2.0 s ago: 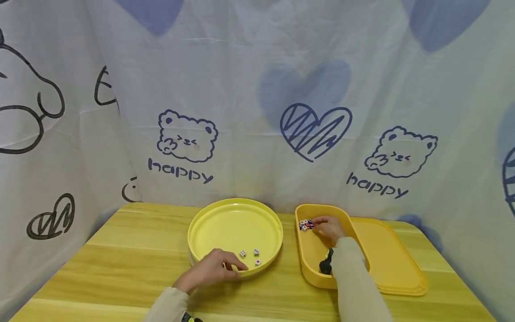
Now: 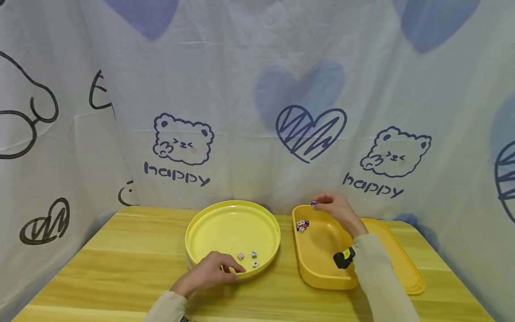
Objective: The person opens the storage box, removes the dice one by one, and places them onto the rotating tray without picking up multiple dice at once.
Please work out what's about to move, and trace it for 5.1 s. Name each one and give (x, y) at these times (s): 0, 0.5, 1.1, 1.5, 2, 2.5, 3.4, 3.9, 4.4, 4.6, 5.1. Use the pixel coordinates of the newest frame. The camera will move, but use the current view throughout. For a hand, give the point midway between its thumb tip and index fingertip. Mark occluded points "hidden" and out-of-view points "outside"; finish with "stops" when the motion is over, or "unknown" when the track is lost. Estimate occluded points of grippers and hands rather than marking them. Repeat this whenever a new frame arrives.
blue die: (314, 204) (306, 214) (286, 227) (274, 231) (255, 245) (253, 249) (250, 263) stops
right hand: (309, 202) (301, 212) (282, 224) (270, 229) (253, 242) (252, 246) (252, 240) (252, 238) (276, 197) (285, 190) (295, 196)

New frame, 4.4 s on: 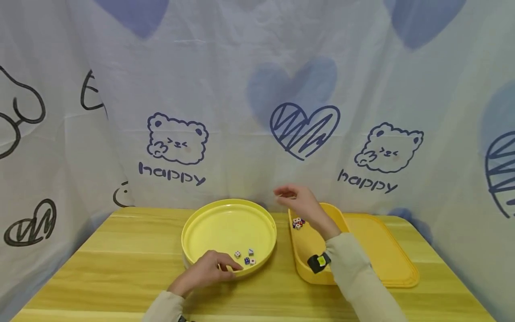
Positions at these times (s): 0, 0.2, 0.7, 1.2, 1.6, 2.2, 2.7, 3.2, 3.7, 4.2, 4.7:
red die: (301, 224) (301, 224) (301, 224) (301, 224) (300, 224) (298, 224) (298, 225) (298, 224) (304, 211) (303, 199) (283, 200)
right hand: (272, 195) (280, 187) (291, 194) (297, 210) (296, 219) (294, 223) (294, 225) (297, 221) (300, 209) (300, 198) (281, 199)

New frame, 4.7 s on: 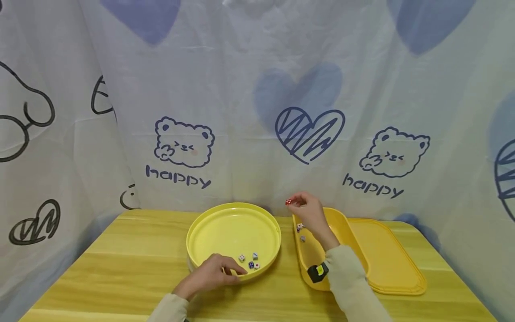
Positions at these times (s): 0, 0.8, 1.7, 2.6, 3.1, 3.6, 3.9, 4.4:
red die: (288, 202) (261, 236) (261, 239) (266, 240) stops
right hand: (286, 202) (259, 234) (259, 236) (264, 230) (276, 220) (295, 196) (301, 191) (305, 213)

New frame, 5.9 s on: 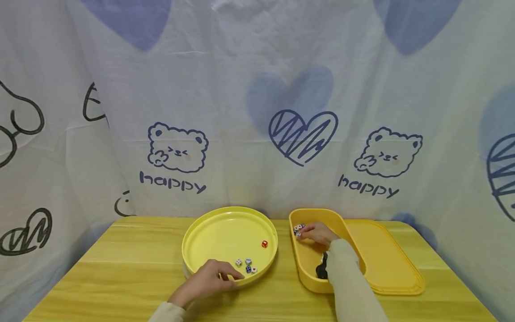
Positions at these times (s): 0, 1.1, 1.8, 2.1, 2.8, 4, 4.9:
white die: (299, 234) (304, 223) (304, 205) (298, 213) (276, 228) (257, 246) (257, 259)
right hand: (295, 233) (300, 221) (299, 204) (293, 211) (272, 226) (255, 243) (256, 239)

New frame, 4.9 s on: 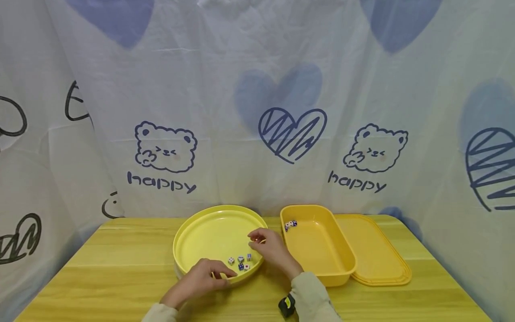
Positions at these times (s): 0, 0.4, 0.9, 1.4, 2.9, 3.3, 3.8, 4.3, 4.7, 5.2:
blue die: (295, 224) (295, 224) (295, 224) (295, 224) (296, 225) (297, 225) (295, 216) (292, 201) (288, 206) (282, 218)
right hand: (248, 237) (248, 237) (254, 218) (275, 191) (291, 224) (292, 225) (291, 215) (288, 201) (283, 205) (277, 217)

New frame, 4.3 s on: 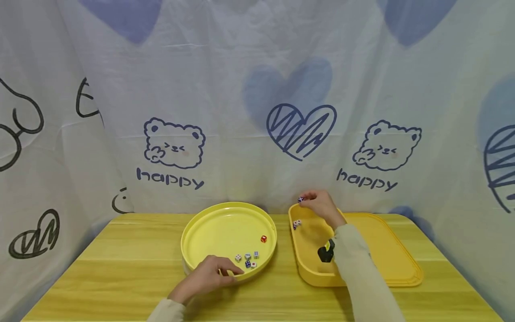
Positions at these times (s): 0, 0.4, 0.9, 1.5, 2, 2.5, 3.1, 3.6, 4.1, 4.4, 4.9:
blue die: (300, 199) (295, 204) (289, 217) (279, 223) (260, 232) (253, 238) (251, 238) (251, 239) (252, 248) stops
right hand: (296, 199) (291, 203) (285, 216) (275, 222) (257, 230) (250, 235) (251, 236) (250, 236) (253, 229) (252, 230) (253, 217)

